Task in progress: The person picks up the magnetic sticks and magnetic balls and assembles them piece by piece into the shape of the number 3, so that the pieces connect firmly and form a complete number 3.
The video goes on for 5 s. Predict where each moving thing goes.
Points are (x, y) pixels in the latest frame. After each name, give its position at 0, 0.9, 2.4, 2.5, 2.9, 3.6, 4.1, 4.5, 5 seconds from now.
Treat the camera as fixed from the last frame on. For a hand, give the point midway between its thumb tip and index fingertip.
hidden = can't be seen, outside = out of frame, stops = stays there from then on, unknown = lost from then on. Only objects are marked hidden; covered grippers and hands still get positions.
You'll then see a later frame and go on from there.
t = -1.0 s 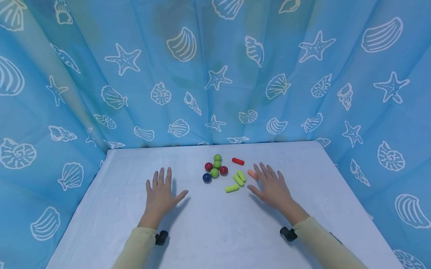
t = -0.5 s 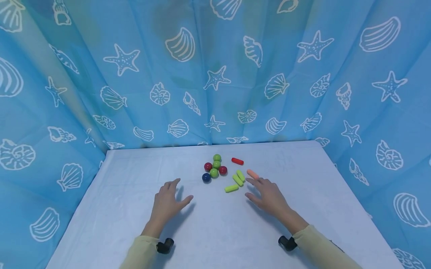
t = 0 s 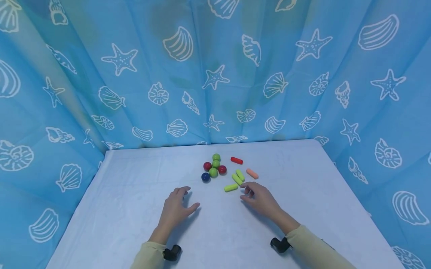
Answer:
lime green magnetic stick: (231, 188) (231, 188) (225, 200) (224, 200) (220, 204) (217, 206) stops
left hand: (199, 194) (206, 197) (213, 200) (214, 200) (217, 201) stops
right hand: (242, 190) (237, 184) (232, 198) (231, 198) (228, 201) (225, 204) (225, 204) (226, 198) (228, 184)

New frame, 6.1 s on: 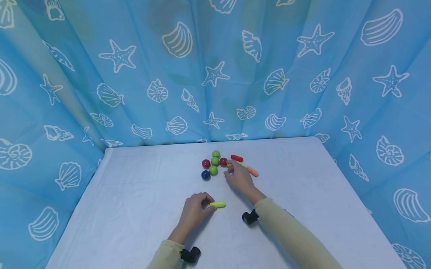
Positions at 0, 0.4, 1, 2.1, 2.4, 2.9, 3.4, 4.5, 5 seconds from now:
green magnetic ball: (213, 170) (213, 170) (213, 170) (222, 180) (227, 186) (230, 194) (229, 200) stops
left hand: (219, 202) (218, 202) (218, 201) (218, 202) (219, 201) (219, 201) (218, 201) (215, 196) (207, 190)
right hand: (228, 167) (223, 168) (216, 169) (225, 178) (229, 184) (233, 191) (232, 197) stops

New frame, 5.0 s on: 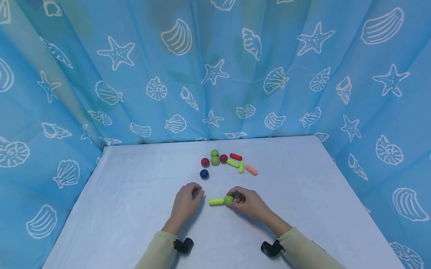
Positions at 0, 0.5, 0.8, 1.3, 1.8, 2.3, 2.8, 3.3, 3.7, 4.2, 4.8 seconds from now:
dark blue magnetic ball: (204, 174) (204, 174) (204, 174) (204, 173) (204, 177) (203, 184) (202, 192) (202, 199) stops
left hand: (206, 189) (204, 176) (206, 171) (209, 171) (209, 175) (208, 182) (208, 190) (208, 196) stops

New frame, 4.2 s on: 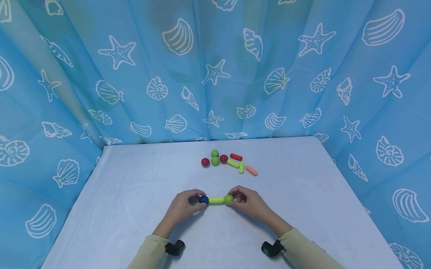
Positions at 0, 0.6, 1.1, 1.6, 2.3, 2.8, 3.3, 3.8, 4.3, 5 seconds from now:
left hand: (209, 197) (210, 196) (225, 195) (230, 195) stops
right hand: (232, 196) (232, 196) (232, 196) (232, 196) (235, 179) (233, 163) (231, 162) (230, 163) (230, 165) (230, 169)

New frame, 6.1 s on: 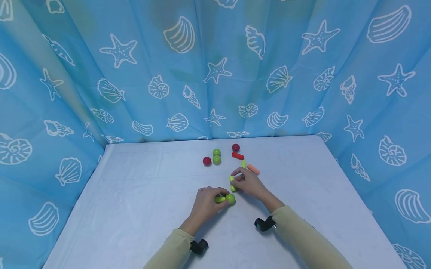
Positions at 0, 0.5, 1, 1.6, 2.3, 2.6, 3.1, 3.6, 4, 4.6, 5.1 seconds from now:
right hand: (234, 178) (233, 180) (232, 181) (232, 181) (232, 181) (232, 182) (233, 181) (238, 178) (248, 167) (254, 155) (251, 149)

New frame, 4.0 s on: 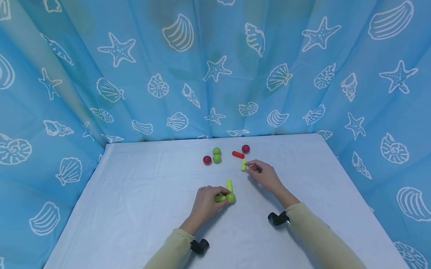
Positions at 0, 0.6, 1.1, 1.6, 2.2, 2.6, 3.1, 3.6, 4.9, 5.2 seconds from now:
red magnetic ball: (246, 149) (246, 149) (246, 149) (245, 150) (246, 150) (244, 152) (240, 155) (234, 166) (228, 175) (227, 175)
right hand: (249, 166) (255, 153) (251, 148) (248, 148) (249, 149) (248, 150) (244, 154) (239, 165) (232, 172) (232, 173)

